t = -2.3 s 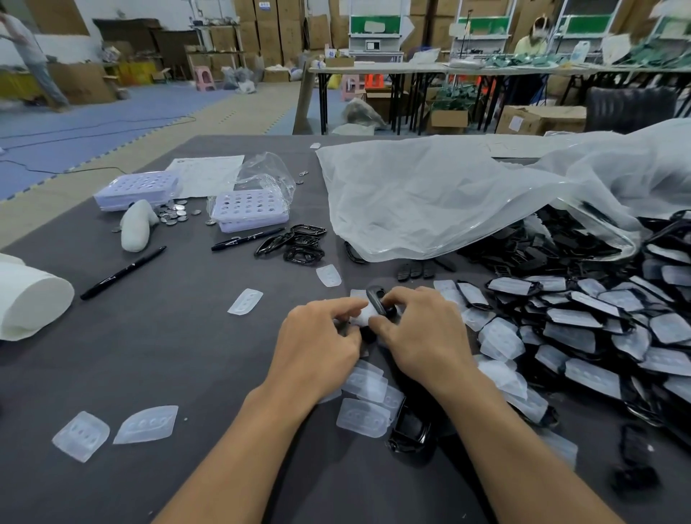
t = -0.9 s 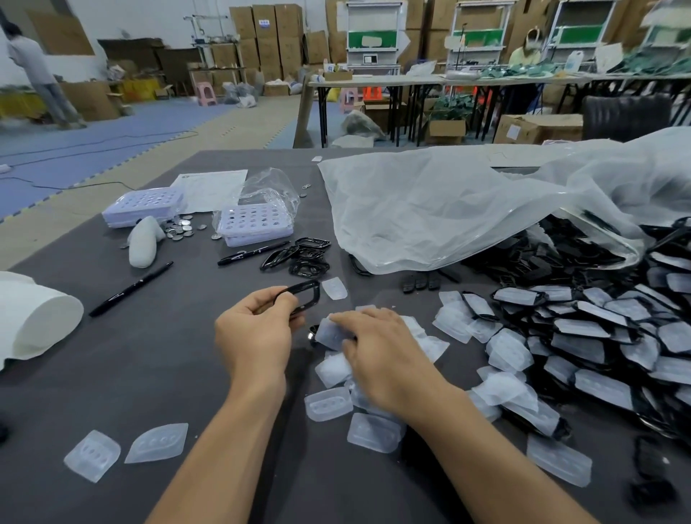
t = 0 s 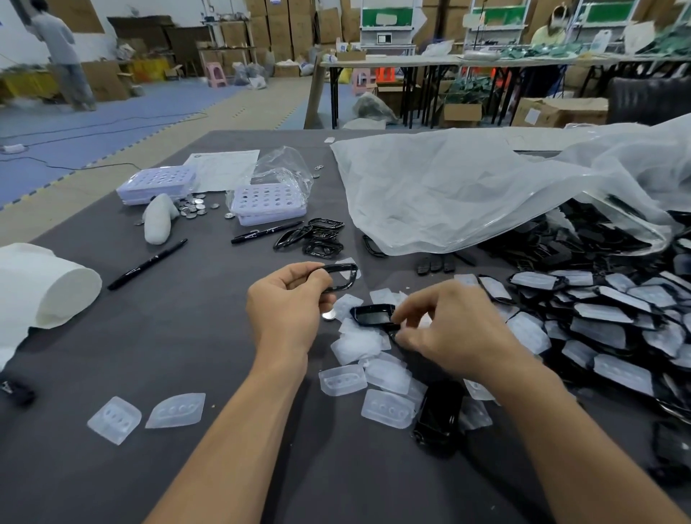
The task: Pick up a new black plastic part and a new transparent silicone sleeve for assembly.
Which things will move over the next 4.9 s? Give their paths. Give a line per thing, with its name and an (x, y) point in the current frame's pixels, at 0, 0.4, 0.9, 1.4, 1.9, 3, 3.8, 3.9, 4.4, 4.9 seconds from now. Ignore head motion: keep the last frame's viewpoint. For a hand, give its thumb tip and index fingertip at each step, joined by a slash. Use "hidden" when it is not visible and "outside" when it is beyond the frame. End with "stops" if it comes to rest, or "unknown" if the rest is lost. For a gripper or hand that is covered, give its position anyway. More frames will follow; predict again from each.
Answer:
black plastic ring frame: (336, 277) (342, 280) (348, 279) (361, 277) (384, 271) (399, 289) (372, 290) (372, 291) (368, 281) (329, 277)
small black plastic insert: hidden hidden (393, 325) (392, 293) (393, 282) (397, 290) (375, 290) (375, 292) (358, 341) (353, 338)
black plastic shell: (375, 316) (371, 302) stops
left hand: (321, 278)/(323, 271) (329, 282)/(331, 275) (327, 281)/(335, 275) (341, 286)/(345, 273) (368, 290)/(372, 274) (371, 298)/(389, 274) (367, 291)/(372, 271) (369, 292)/(382, 274) (357, 274)/(367, 259) (311, 267)/(314, 256)
right hand: (396, 334)/(392, 325) (384, 312)/(381, 320) (377, 327)/(386, 319) (397, 281)/(386, 285) (401, 280)/(398, 286) (410, 281)/(421, 272) (388, 330)/(366, 292) (391, 332)/(366, 296) (393, 316)/(379, 303) (369, 333)/(351, 331)

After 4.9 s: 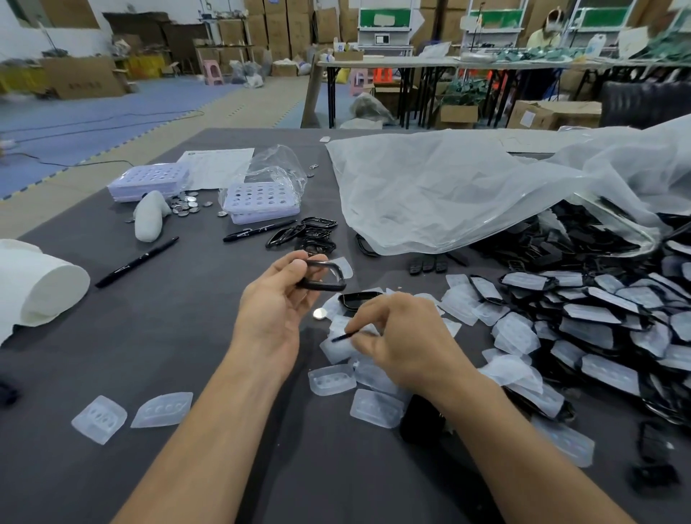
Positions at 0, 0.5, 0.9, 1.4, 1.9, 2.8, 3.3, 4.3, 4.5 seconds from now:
black plastic ring frame: (321, 276) (355, 297) (360, 287) (371, 289) (370, 282) (366, 296) (370, 304) (379, 300) (379, 317)
small black plastic insert: (344, 337) (362, 301) (363, 288) (373, 289) (371, 282) (367, 297) (371, 306) (380, 301) (379, 317)
left hand: (302, 266)/(306, 255) (348, 282)/(358, 274) (346, 268)/(355, 263) (359, 275)/(365, 267) (354, 268)/(361, 281) (364, 308)/(364, 286) (365, 304)/(378, 293) (370, 309)/(378, 302) (371, 309)/(387, 296)
right hand: (360, 332)/(342, 331) (382, 304)/(359, 300) (378, 298)/(347, 284) (381, 285)/(374, 283) (381, 292)/(380, 271) (382, 297)/(378, 296) (381, 307)/(379, 306) (387, 298)/(383, 288) (384, 307)/(372, 293)

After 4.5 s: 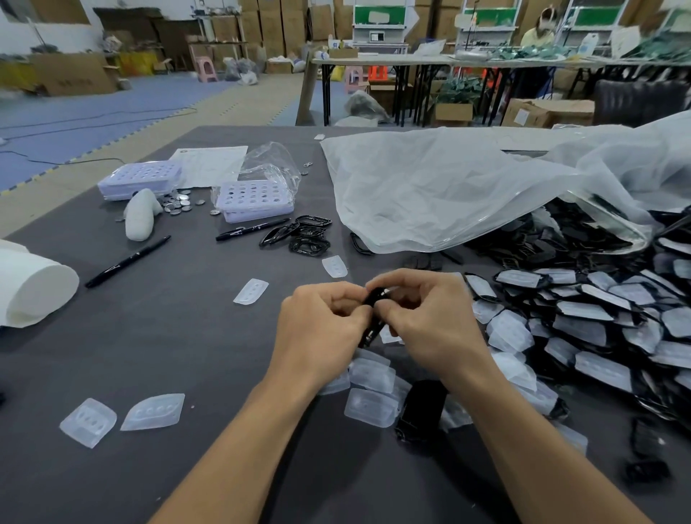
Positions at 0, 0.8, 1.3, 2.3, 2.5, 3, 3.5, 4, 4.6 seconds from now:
black plastic ring frame: (374, 316) (341, 297) (353, 301) (374, 318) (380, 316) (382, 317) (374, 310) (373, 309) (366, 299)
small black plastic insert: (374, 316) (342, 297) (354, 301) hidden hidden hidden hidden hidden hidden
transparent silicone sleeve: hidden (402, 273) (376, 275) (372, 313) (374, 309) (378, 309) (371, 307) (372, 307) (365, 299)
left hand: (366, 308)/(382, 295) (338, 298)/(340, 274) (347, 303)/(355, 279) (382, 310)/(387, 291) (374, 319)/(390, 291) (384, 329)/(393, 294) (363, 299)/(368, 287) (358, 296)/(363, 294) (354, 283)/(364, 291)
right hand: (378, 305)/(366, 292) (415, 270)/(405, 277) (384, 279)/(389, 284) (370, 297)/(370, 300) (367, 290)/(375, 296) (368, 296)/(389, 288) (379, 306)/(380, 305) (385, 307)/(374, 299) (376, 300)/(367, 290)

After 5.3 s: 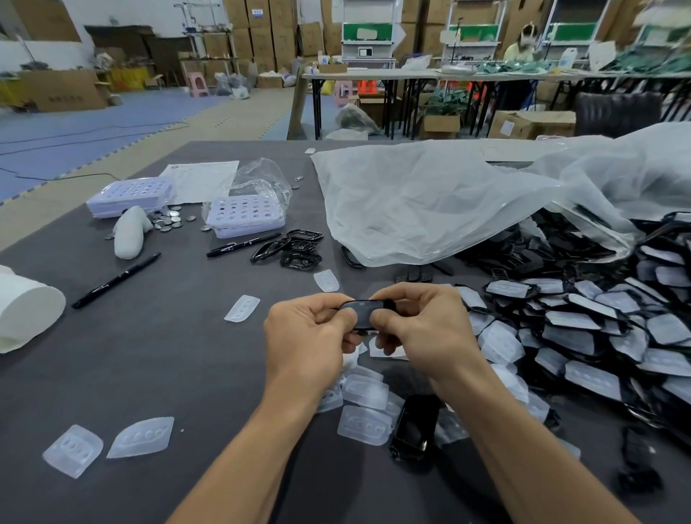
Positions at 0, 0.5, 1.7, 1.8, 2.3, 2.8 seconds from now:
black plastic ring frame: (366, 316) (362, 313) (358, 317) (362, 316) (391, 311) (569, 311)
transparent silicone sleeve: (364, 314) (360, 309) (358, 316) (361, 316) (387, 310) (563, 308)
left hand: (352, 309)/(366, 294) (354, 309)/(367, 299) (348, 311)/(360, 299) (351, 312)/(364, 300) (351, 305)/(366, 281) (513, 321)/(512, 281)
right hand: (373, 317)/(370, 307) (361, 309)/(359, 314) (381, 317)/(364, 295) (373, 315)/(362, 299) (394, 326)/(386, 294) (574, 318)/(564, 302)

